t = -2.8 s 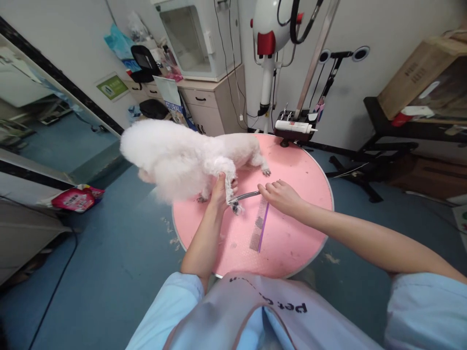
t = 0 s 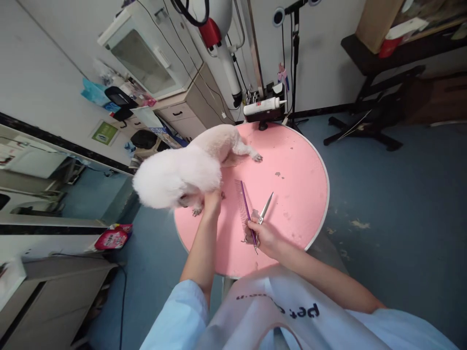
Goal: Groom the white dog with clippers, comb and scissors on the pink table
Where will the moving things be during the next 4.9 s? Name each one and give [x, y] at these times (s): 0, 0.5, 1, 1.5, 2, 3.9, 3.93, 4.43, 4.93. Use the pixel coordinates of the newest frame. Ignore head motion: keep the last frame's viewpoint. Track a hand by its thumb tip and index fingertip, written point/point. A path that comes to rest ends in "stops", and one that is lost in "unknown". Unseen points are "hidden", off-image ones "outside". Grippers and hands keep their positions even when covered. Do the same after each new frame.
silver curved grooming scissors: [263, 216] [268, 223] [257, 226] [257, 219] [262, 218] [241, 234] [241, 235] [242, 235] [239, 231]
purple metal grooming comb: [247, 213] [250, 213] [241, 227] [240, 218] [244, 212] stops
fluffy white dog: [198, 165] [213, 164] [203, 170] [190, 175] [183, 177] [176, 178] [176, 178] [173, 177] [171, 177]
left hand: [224, 187]/[220, 189] [240, 218]/[237, 221] [237, 228]/[235, 233] [235, 233]/[231, 238] [235, 228]/[232, 233] [231, 228]/[227, 234] [231, 229]/[227, 234] [229, 231]/[224, 236] [226, 236]/[225, 236]
right hand: [243, 223]/[250, 227] [248, 226]/[251, 231] [240, 232]/[244, 239] [241, 225]/[243, 229] [251, 217]/[249, 223] [249, 252]/[245, 245] [250, 253]/[246, 246] [257, 248]/[251, 247] [250, 241]/[242, 239]

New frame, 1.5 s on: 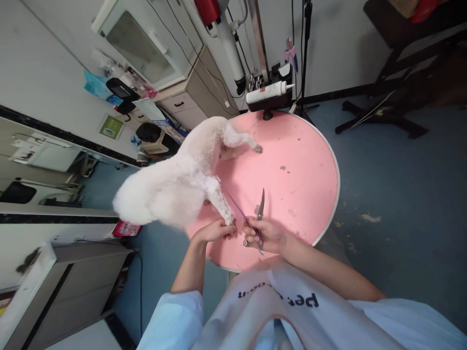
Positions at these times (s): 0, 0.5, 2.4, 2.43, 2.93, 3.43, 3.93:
silver curved grooming scissors: [260, 216] [264, 216] [243, 231] [243, 232] [244, 232] [241, 228] [236, 221]
purple metal grooming comb: [242, 214] [247, 208] stops
fluffy white dog: [190, 171] [183, 173] [176, 174] [175, 174] [172, 174] stops
left hand: [237, 230]/[233, 234] [237, 224]/[234, 228] [233, 225]/[229, 230] [233, 225]/[229, 231] [231, 227]/[226, 232] [228, 232]/[227, 232] [226, 234]/[226, 232]
right hand: [243, 222]/[245, 226] [253, 215]/[251, 220] [251, 249]/[247, 242] [252, 250]/[248, 243] [259, 245]/[254, 244] [252, 238]/[244, 236] [249, 229]/[241, 228]

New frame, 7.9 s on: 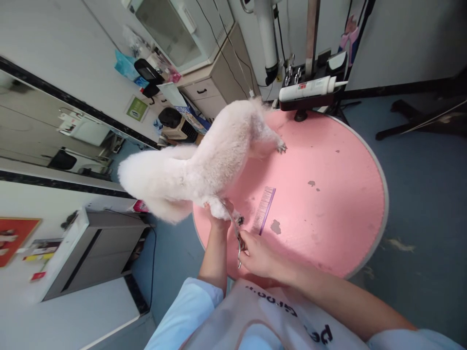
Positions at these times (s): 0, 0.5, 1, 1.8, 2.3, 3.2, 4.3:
silver curved grooming scissors: [238, 235] [236, 239] [241, 234] [233, 231] [234, 230] [235, 223] [235, 229]
fluffy white dog: [204, 167] [204, 168] [203, 167] [196, 173] [193, 175] [188, 178] [191, 176]
left hand: [203, 202]/[220, 206] [204, 201]/[218, 209] [204, 198]/[219, 203] [213, 194]/[220, 199] [212, 197]/[220, 199] [209, 201]/[218, 202] [199, 202]/[203, 200]
right hand: [244, 253]/[240, 249] [240, 263]/[236, 255] [245, 247]/[240, 243] [233, 249]/[230, 242] [238, 244]/[235, 238] [243, 239]/[237, 234] [233, 244]/[234, 251]

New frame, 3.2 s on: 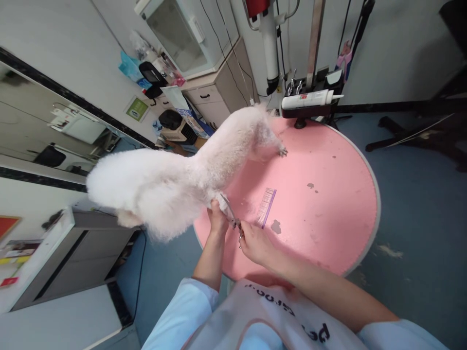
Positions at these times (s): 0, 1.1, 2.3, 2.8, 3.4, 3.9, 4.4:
silver curved grooming scissors: [236, 222] [237, 227] [235, 252] [285, 234] [289, 252] [285, 226] [282, 195]
purple metal grooming comb: [265, 213] [265, 213] [265, 213] [290, 212] [275, 227] [273, 238] [269, 240]
fluffy white dog: [193, 175] [197, 173] hidden hidden [254, 144] [254, 139] [255, 132]
left hand: [214, 198]/[221, 201] [203, 199]/[207, 198] unknown
right hand: [244, 237]/[238, 233] [235, 243]/[235, 249] [241, 244]/[244, 249] [300, 249]/[303, 240] [297, 246]/[295, 249] [291, 230]/[301, 235] [298, 195]/[285, 205]

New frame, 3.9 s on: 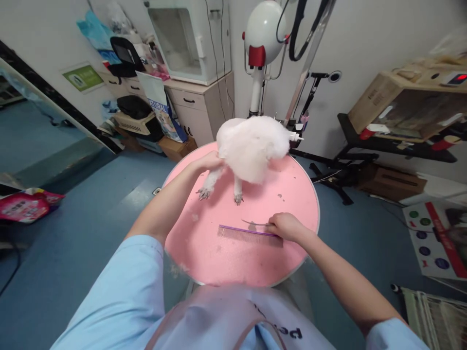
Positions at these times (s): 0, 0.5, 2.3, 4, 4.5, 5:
silver curved grooming scissors: [260, 225] [262, 198] [252, 206] [254, 201] [260, 208] [262, 199]
fluffy white dog: [248, 149] [251, 144] [268, 147] [270, 141] [268, 143] [266, 146]
left hand: [226, 164]/[225, 165] [226, 161]/[225, 163] [246, 161]/[247, 157] [257, 156]/[255, 154] unknown
right hand: [266, 227]/[273, 232] [275, 198]/[263, 206] [270, 212]/[253, 216] [268, 212]/[262, 202] [248, 215]/[249, 216] [242, 199]/[240, 201]

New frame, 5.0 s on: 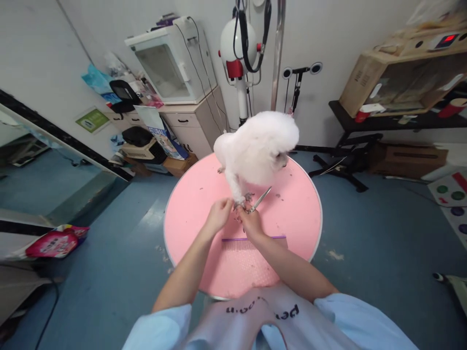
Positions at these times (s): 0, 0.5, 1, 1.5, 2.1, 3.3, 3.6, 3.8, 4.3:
silver curved grooming scissors: [258, 202] [261, 217] [247, 237] [265, 219] [263, 218] [269, 222] [253, 231] [248, 223] [246, 211]
purple metal grooming comb: [254, 243] [254, 243] [254, 243] [264, 232] [259, 230] [261, 232] [252, 232] stops
fluffy white dog: [252, 151] [251, 156] [255, 155] [251, 157] [250, 160] [255, 157] [260, 155] stops
right hand: [237, 206]/[237, 208] [255, 230]/[256, 232] [265, 248]/[256, 239] [255, 228]/[260, 237] [252, 216]/[253, 227] [259, 225]/[260, 238] [253, 250]/[251, 242] [258, 238]/[250, 231] [265, 223]/[253, 205]

